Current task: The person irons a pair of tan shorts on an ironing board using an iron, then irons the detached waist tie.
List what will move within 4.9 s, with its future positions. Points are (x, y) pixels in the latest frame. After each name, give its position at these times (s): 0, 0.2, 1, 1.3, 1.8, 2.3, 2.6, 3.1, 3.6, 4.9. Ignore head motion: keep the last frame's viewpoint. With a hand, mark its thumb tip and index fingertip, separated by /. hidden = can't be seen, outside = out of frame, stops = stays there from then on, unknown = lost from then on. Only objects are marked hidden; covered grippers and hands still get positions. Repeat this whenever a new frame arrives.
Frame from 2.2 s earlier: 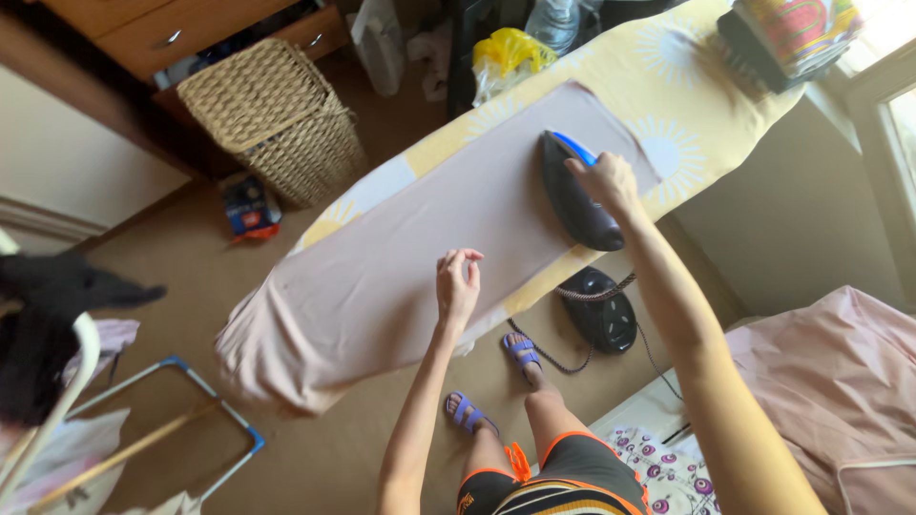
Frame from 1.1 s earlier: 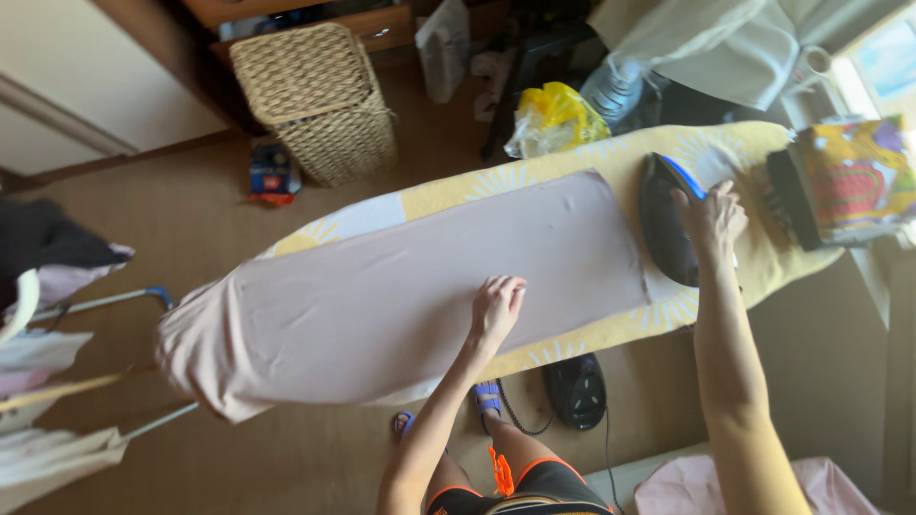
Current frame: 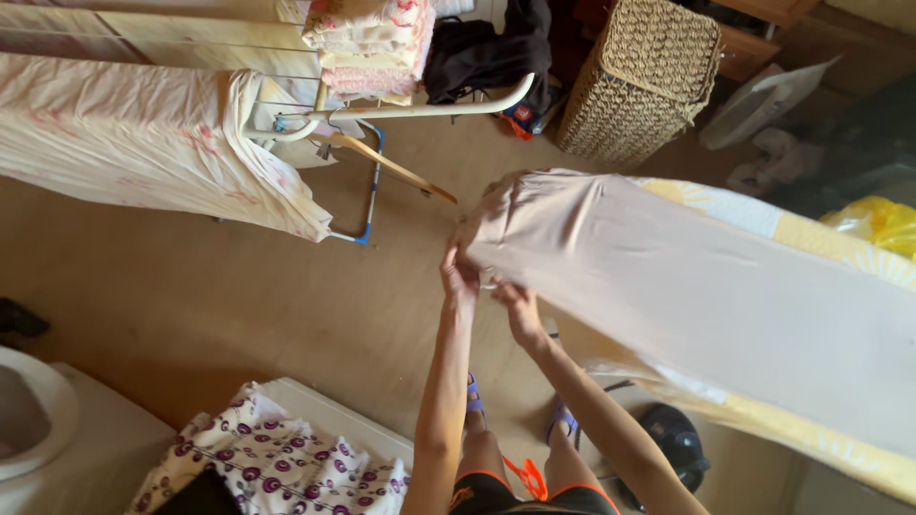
pinkish-tan drawstring pants: (673, 286) (679, 285) (745, 236) (794, 209) outside (884, 142) outside outside (858, 275) outside
left hand: (456, 245)/(466, 234) (470, 222)/(448, 207) (761, 76)/(765, 27) (681, 133)/(654, 97) (909, 6)/outside (855, 29)/(839, 65) outside (883, 146)/(903, 112) (840, 307)/(844, 286) outside
right hand: (499, 280)/(496, 272) (552, 243)/(543, 236) (822, 62)/(818, 41) outside outside outside outside outside outside outside

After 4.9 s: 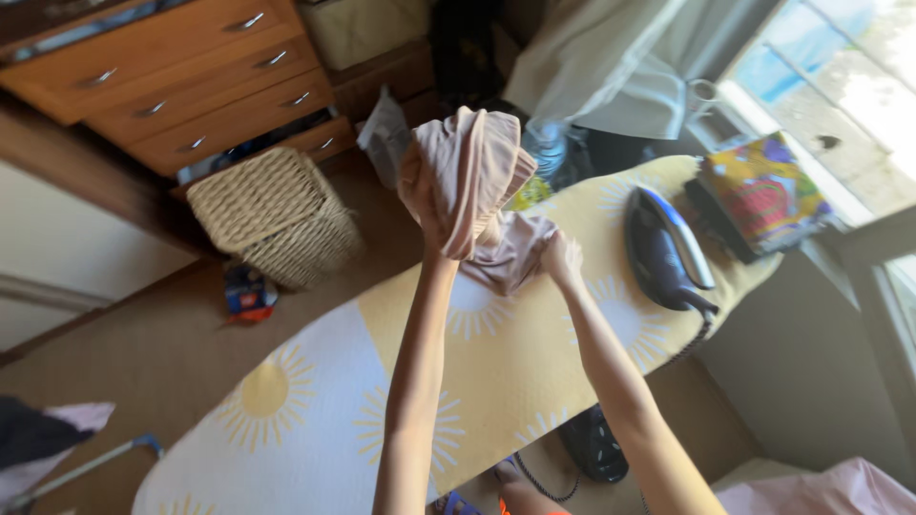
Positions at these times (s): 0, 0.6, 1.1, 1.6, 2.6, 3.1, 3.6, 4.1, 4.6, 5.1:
pinkish-tan drawstring pants: (479, 193) (355, 189) (334, 167) (221, 217) (373, 360) (375, 357) (360, 371) (346, 377) stops
left hand: (445, 126)/(427, 104) (346, 179)/(328, 162) (333, 190)/(319, 172) (110, 316)/(88, 306) (290, 385)/(266, 357) (509, 388)/(526, 391) (492, 367)/(495, 350) (480, 370)/(492, 358) (476, 368)/(490, 367) (467, 367)/(469, 358)
right hand: (539, 241)/(555, 224) (488, 157)/(492, 129) (532, 265)/(531, 258) (420, 202)/(420, 192) (556, 311)/(562, 305) (566, 340)/(562, 331) (555, 357)/(552, 347) (482, 374)/(484, 361) (488, 371)/(488, 366) (614, 361)/(615, 356)

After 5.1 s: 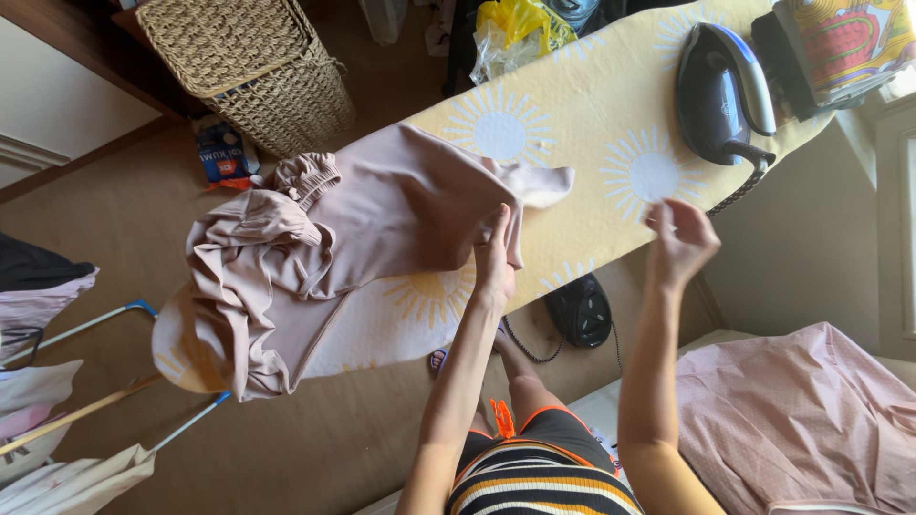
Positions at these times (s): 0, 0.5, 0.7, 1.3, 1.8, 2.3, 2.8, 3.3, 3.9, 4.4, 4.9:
pinkish-tan drawstring pants: (375, 219) (371, 220) (372, 220) (377, 235) (381, 250) (349, 258) (324, 251) (386, 243) (331, 175) outside (308, 79)
left hand: (505, 212)/(502, 209) (514, 217)/(512, 211) (514, 219)/(511, 211) (501, 243)/(488, 254) (291, 209)/(285, 195) (273, 265)/(250, 238) (340, 202)/(290, 199) (330, 291)/(262, 268) (232, 199)/(175, 178) outside (173, 77)/(177, 70)
right hand: (663, 203)/(664, 198) (752, 257)/(752, 248) (679, 212)/(673, 204) (565, 182)/(566, 170) (558, 144)/(560, 136) (318, 186)/(311, 179) (305, 138)/(288, 121) (471, 207)/(490, 158) (397, 93)/(393, 71) outside outside

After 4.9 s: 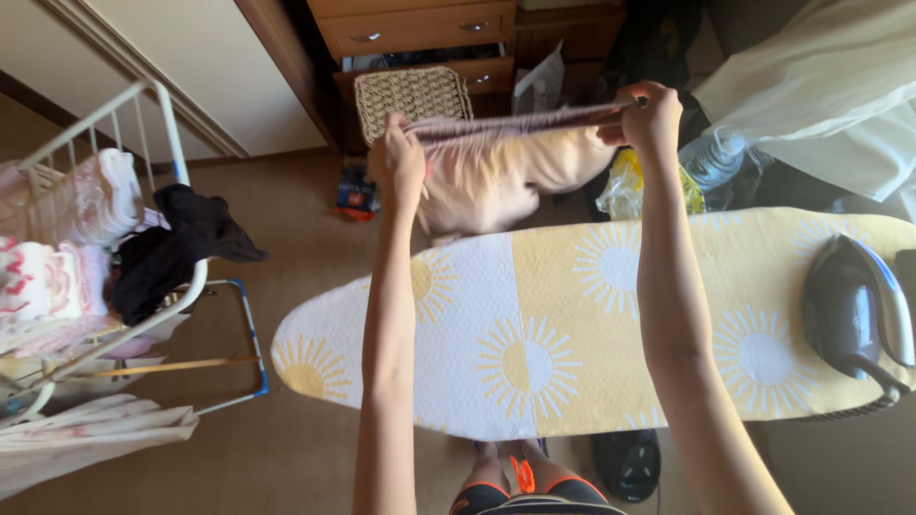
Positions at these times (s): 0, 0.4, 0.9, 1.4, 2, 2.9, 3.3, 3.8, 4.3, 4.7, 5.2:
pinkish-tan drawstring pants: (501, 164) (507, 152) (519, 169) (567, 261) (548, 316) (528, 307) (528, 304) (536, 300) (549, 320) (543, 311) (546, 310)
left hand: (404, 132)/(408, 127) (425, 105)/(425, 92) (425, 127)/(427, 119) (441, 321)/(421, 281) (470, 401)/(449, 368) (403, 247)/(389, 258) (373, 260)/(372, 262) (465, 334)/(426, 333) (520, 392)/(507, 379) (546, 379)/(532, 367) (569, 435)/(568, 428)
right hand: (633, 102)/(626, 89) (608, 88)/(605, 78) (652, 93)/(638, 84) (715, 263)/(728, 235) (645, 393)/(665, 357) (652, 208)/(671, 211) (691, 215)/(692, 220) (643, 293)/(664, 286) (639, 361)/(652, 342) (596, 364)/(603, 349) (636, 406)/(615, 401)

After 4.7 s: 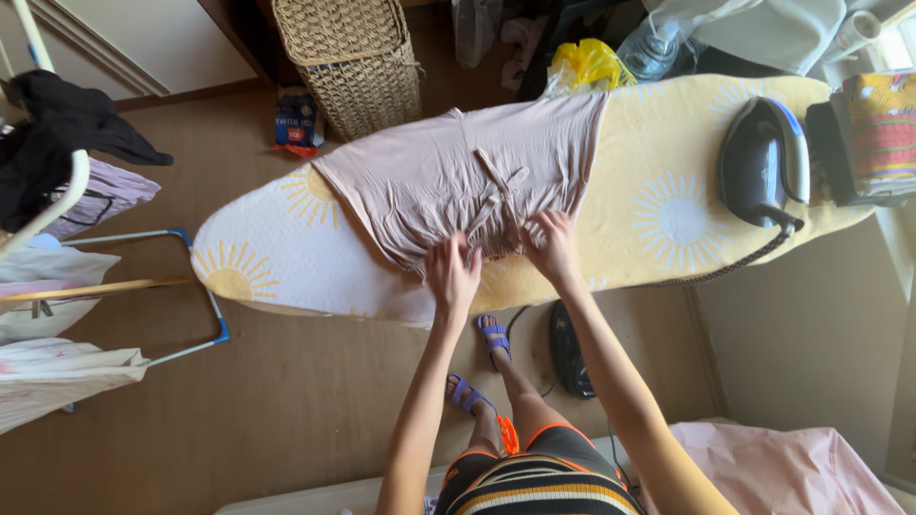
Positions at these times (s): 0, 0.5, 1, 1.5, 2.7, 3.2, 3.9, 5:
pinkish-tan drawstring pants: (469, 183) (472, 181) (472, 193) (472, 187) (441, 198) (465, 196) (465, 201) (465, 186)
black and blue steam iron: (763, 163) (763, 163) (763, 163) (763, 163) (543, 97) (391, 149) (402, 175) (402, 200)
left hand: (479, 251)/(463, 240) (501, 296)/(499, 289) (565, 248)/(565, 246) (576, 261)/(580, 237) (386, 241)/(361, 254) (369, 255)/(369, 262) (370, 260)/(372, 263) (400, 272)/(373, 272)
right hand: (525, 231)/(531, 215) (565, 267)/(545, 263) (604, 141)/(605, 148) (605, 138)/(611, 151) (541, 88)/(563, 95) (367, 142)/(401, 140) (378, 167)/(420, 170) (382, 190)/(417, 187)

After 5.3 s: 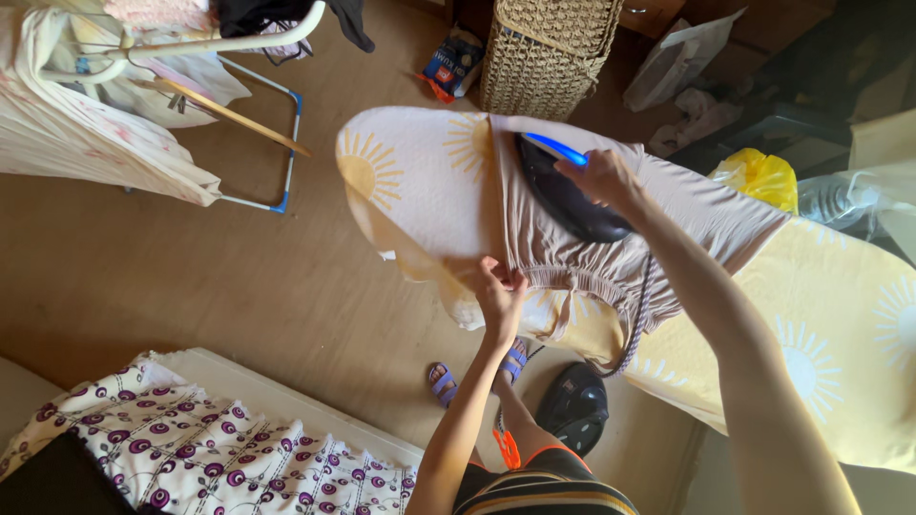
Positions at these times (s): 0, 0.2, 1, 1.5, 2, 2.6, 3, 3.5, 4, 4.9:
pinkish-tan drawstring pants: (623, 246) (612, 238) (612, 245) (614, 234) (614, 234) (616, 230) (611, 241) (616, 235) (603, 227) (605, 236)
black and blue steam iron: (572, 187) (582, 180) (576, 191) (520, 174) (543, 200) (817, 224) (867, 225) (712, 221) (706, 235) (711, 232)
left hand: (520, 270)/(502, 260) (519, 271)/(497, 263) (501, 213)/(488, 213) (480, 224)/(474, 222) (445, 240)/(440, 238) (704, 321)/(714, 313) (739, 309)/(741, 301) (681, 321)/(678, 317) (654, 330)/(682, 327) (658, 346)/(681, 351)
right hand: (558, 166)/(587, 188) (569, 164)/(598, 174) (564, 175)/(593, 186) (507, 161)/(535, 169) (528, 190)/(555, 184) (837, 202)/(834, 218) (896, 201)/(885, 231) (710, 207)/(724, 209) (700, 218)/(718, 221) (712, 215)/(726, 230)

